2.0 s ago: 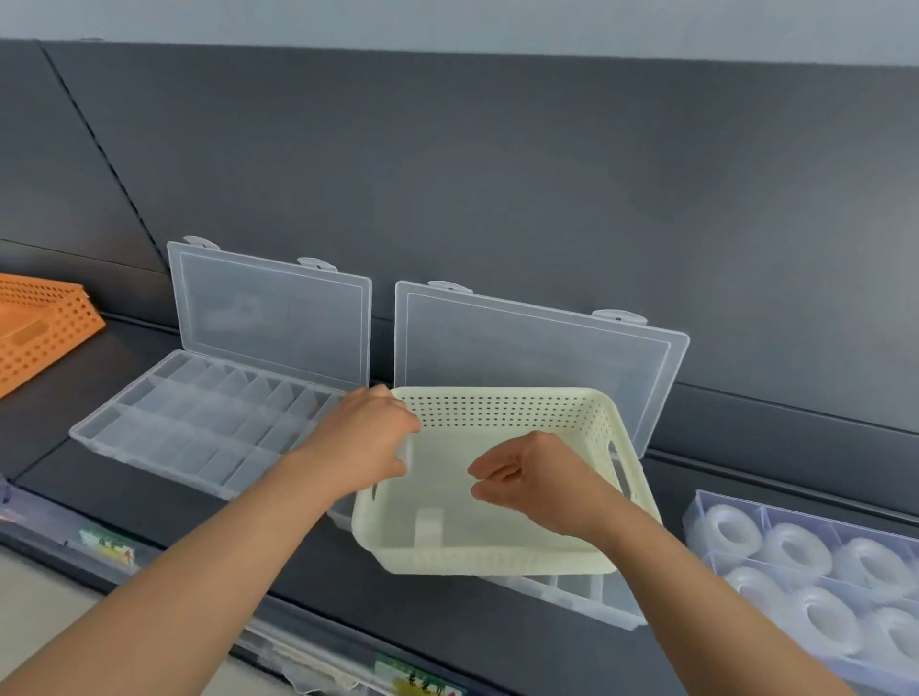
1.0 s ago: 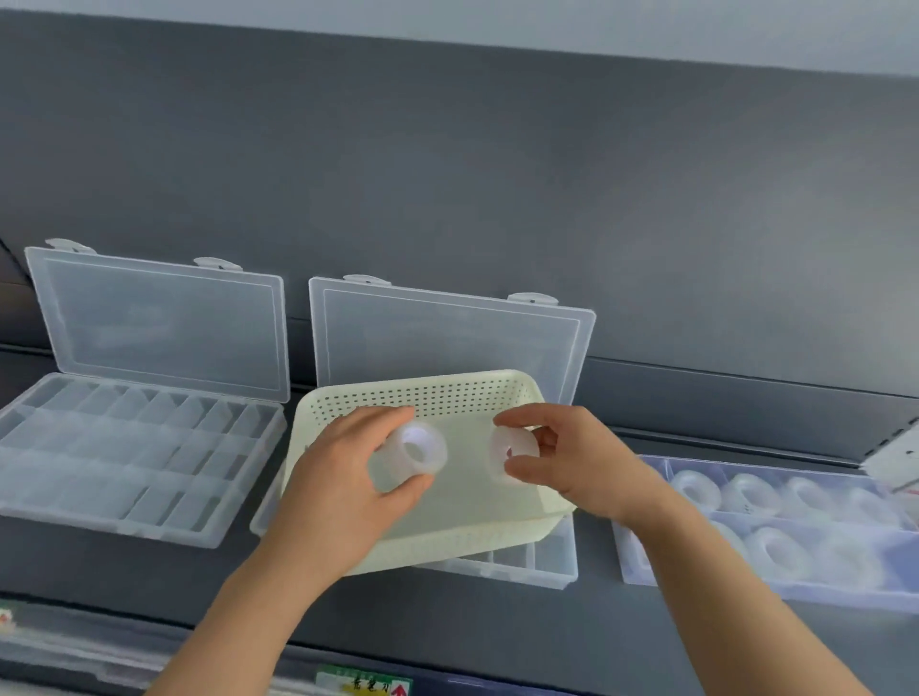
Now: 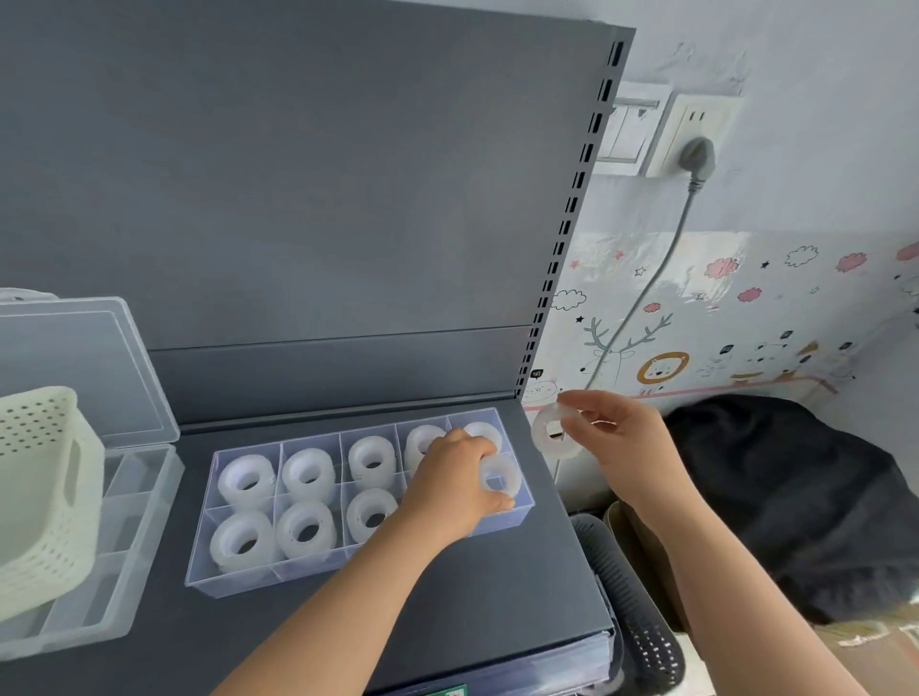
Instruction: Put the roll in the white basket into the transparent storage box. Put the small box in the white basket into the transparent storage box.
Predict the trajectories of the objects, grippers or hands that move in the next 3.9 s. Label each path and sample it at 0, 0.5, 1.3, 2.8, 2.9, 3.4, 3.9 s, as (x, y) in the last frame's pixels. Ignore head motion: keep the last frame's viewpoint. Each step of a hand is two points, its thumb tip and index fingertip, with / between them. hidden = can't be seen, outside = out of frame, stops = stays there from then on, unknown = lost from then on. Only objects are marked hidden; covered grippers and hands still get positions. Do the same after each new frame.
clear tape roll: (498, 475) (492, 497) hidden hidden hidden hidden hidden
clear tape roll: (556, 431) (499, 469) (467, 484) hidden hidden hidden hidden
white perforated basket: (36, 499) (36, 499) (36, 499) outside outside hidden hidden
left hand: (512, 496)/(494, 463) (447, 489)/(430, 444) (401, 526)/(374, 450) outside outside unknown
right hand: (568, 415)/(558, 395) (507, 446)/(496, 442) (437, 516)/(443, 443) outside outside unknown

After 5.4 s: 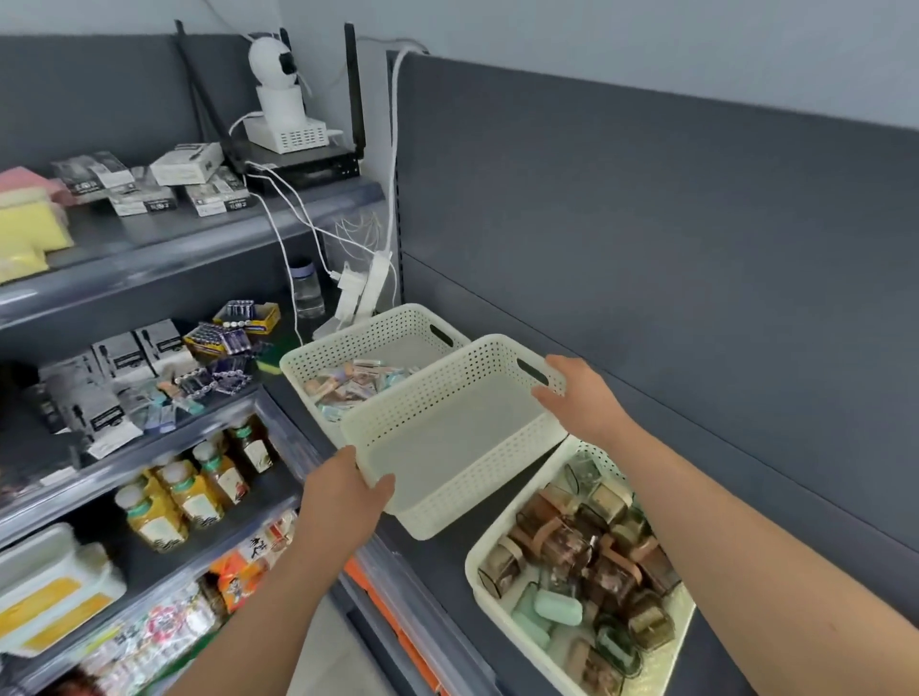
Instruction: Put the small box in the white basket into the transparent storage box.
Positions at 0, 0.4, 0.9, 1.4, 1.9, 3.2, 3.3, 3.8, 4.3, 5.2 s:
white perforated basket: (454, 431) (452, 449) (438, 439) (438, 439) (438, 439) hidden hidden hidden hidden hidden
white basket of small boxes: (582, 571) (582, 571) (585, 557) (619, 570) outside hidden hidden hidden hidden hidden
left hand: (390, 468)/(367, 476) (403, 473)/(375, 457) (518, 497)/(511, 503) (538, 502)/(555, 497) outside unknown
right hand: (535, 386)/(549, 355) (541, 418)/(553, 390) (663, 574)/(673, 540) (711, 636)/(681, 632) unknown

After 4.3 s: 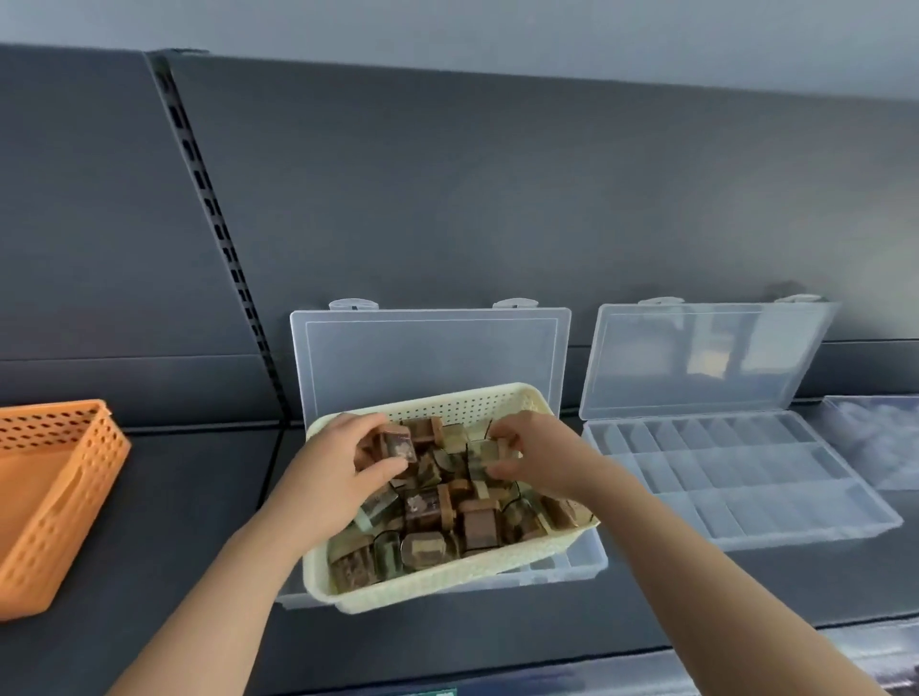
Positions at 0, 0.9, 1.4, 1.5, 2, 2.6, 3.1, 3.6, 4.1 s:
small brown-lidded box: (396, 446) (633, 411) (604, 437) stops
small cream-lidded box: (488, 458) (689, 412) (665, 422) (654, 424) (636, 434) stops
small cream-lidded box: hidden hidden hidden hidden hidden hidden hidden (350, 455) (530, 396)
small brown-lidded box: hidden hidden hidden hidden hidden hidden hidden (423, 445) (626, 385)
left hand: (408, 459)/(397, 408) (653, 424)/(629, 388) (634, 448)/(604, 426) (628, 445)/(596, 419) (616, 437)/(596, 410) (634, 399)/(608, 366) (451, 463)/(427, 428) (324, 437)/(343, 416) (493, 378)/(518, 381)
right hand: (485, 463)/(485, 436) (706, 417)/(696, 388) (678, 422)/(665, 399) (662, 427)/(648, 402) (635, 442)/(625, 421) (647, 400)/(629, 372) (495, 423)/(477, 398) (415, 453)/(406, 418) (607, 365)/(587, 370)

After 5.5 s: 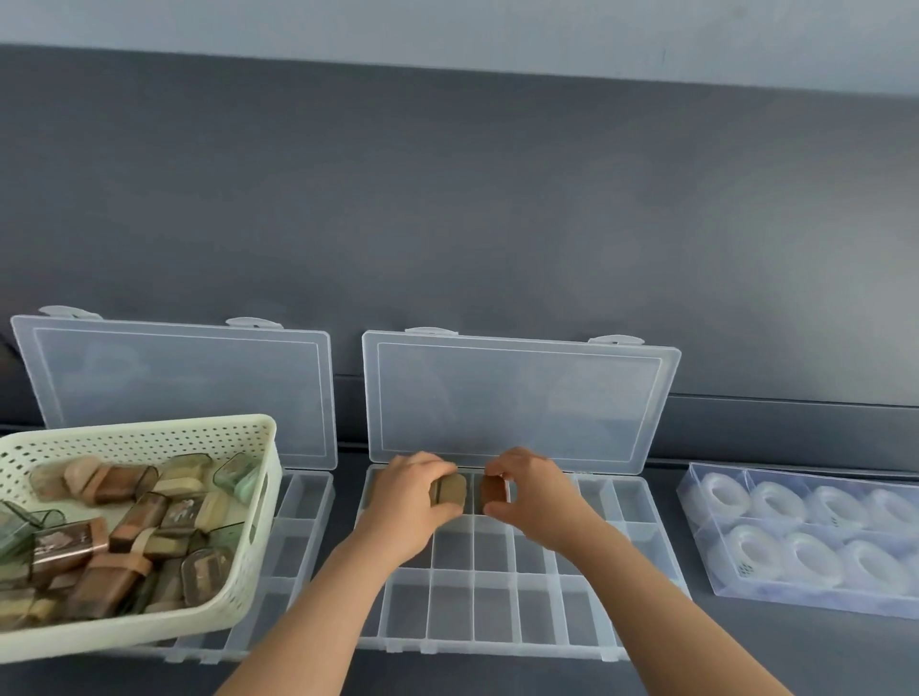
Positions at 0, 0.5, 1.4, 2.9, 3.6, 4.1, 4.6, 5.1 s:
small brown-lidded box: hidden hidden outside (509, 471) (526, 491) (528, 494) (501, 499) (465, 505)
small brown-lidded box: hidden hidden (91, 587) (606, 486) (588, 481) (565, 496) (559, 496) (552, 496)
left hand: (464, 495)/(457, 454) (364, 453)/(357, 411) (3, 545)/(30, 476) (513, 457)/(511, 426) (554, 506)/(527, 459) (537, 493)/(527, 460) (415, 482)/(412, 443) (101, 532)/(124, 484)
right hand: (489, 498)/(487, 475) (386, 452)/(390, 416) (70, 590)/(98, 551) (611, 486)/(613, 455) (600, 488)/(589, 444) (560, 503)/(556, 478) (467, 469)/(463, 425) (161, 579)/(166, 524)

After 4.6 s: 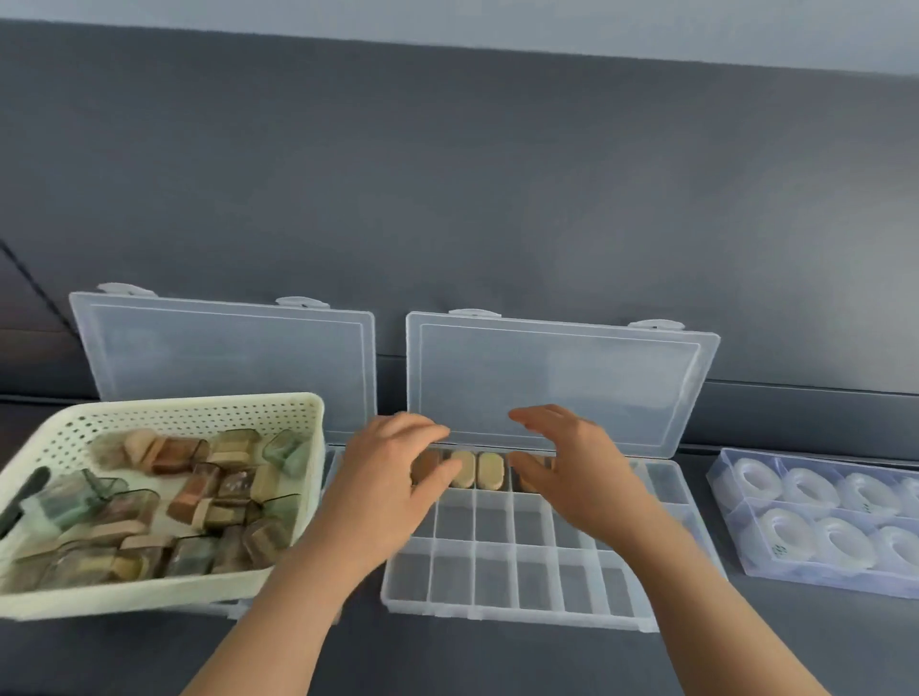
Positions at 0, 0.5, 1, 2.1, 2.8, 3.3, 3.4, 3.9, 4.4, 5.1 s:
small brown-lidded box: (542, 475) (524, 477) stops
small brown-lidded box: hidden hidden (179, 482) (621, 453) (628, 478) (630, 478) (614, 479) stops
small tan-lidded box: (264, 541) (264, 541) (245, 499) (702, 464) (681, 472) (660, 481) stops
left hand: (461, 456)/(454, 420) (165, 497)/(180, 453) (179, 503)/(212, 445) (653, 482)/(626, 432) (646, 487)/(619, 450) (640, 479)/(615, 445) (631, 467)/(607, 434) (309, 451)/(311, 420) (180, 524)/(208, 471) (47, 435)/(86, 419)
right hand: (508, 445)/(502, 403) (225, 540)/(225, 491) (222, 502)/(225, 472) (715, 478)/(710, 437) (673, 476)/(679, 444) (655, 485)/(651, 450) (660, 474)/(657, 440) (395, 442)/(397, 399) (228, 462)/(227, 439) (215, 488)/(231, 449)

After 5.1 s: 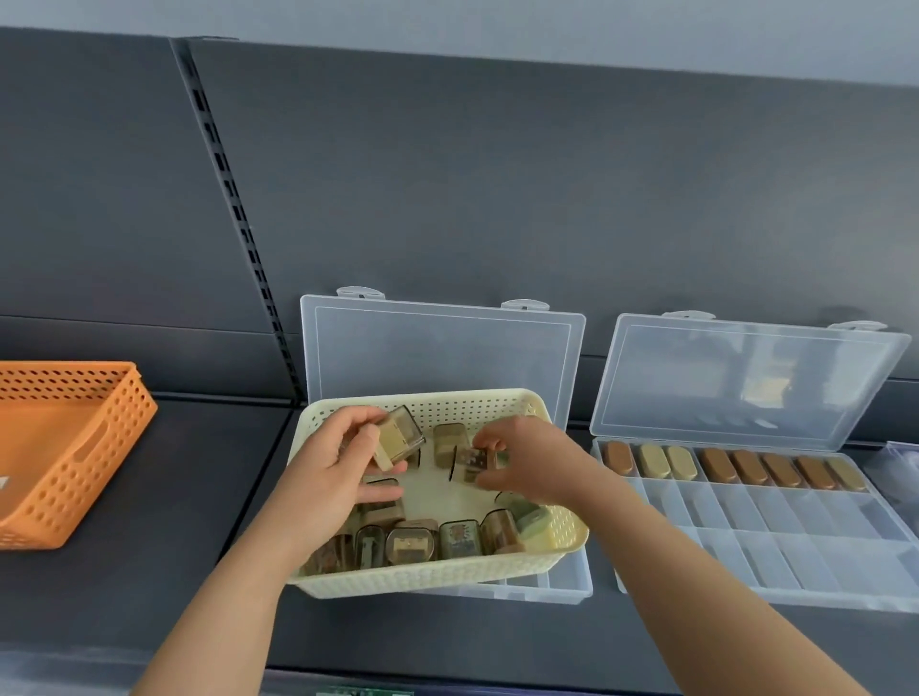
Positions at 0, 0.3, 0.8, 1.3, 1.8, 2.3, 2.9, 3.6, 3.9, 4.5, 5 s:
small cream-lidded box: (396, 436) (519, 418) (609, 481) (631, 501) stops
small cream-lidded box: (475, 465) (595, 419) (719, 477) (673, 490) (668, 505) stops
small brown-lidded box: hidden hidden (421, 451) (421, 451) (413, 452) (406, 453) (389, 419) (710, 481) (701, 498) (702, 505) hidden
small cream-lidded box: (449, 443) (449, 443) (449, 443) (449, 443) (450, 444) (451, 445) (461, 448) (760, 454) (755, 477) (717, 503) hidden
left hand: (376, 423)/(398, 410) (546, 449)/(527, 397) (657, 495)/(632, 463) (674, 485)/(645, 450) (537, 452)/(527, 418) (413, 467)/(417, 434) (409, 428)/(402, 394) (738, 514)/(720, 464) (729, 518)/(700, 469) (685, 502)/(679, 471) (625, 460)/(623, 423)
right hand: (477, 475)/(471, 440) (600, 425)/(590, 396) (728, 483)/(725, 448) (673, 506)/(656, 467) (629, 455)/(614, 419) (459, 442)/(451, 415) (446, 455)/(443, 432) (772, 465)/(767, 432) (774, 491)/(768, 457) (734, 514)/(723, 475) (663, 459)/(644, 419)

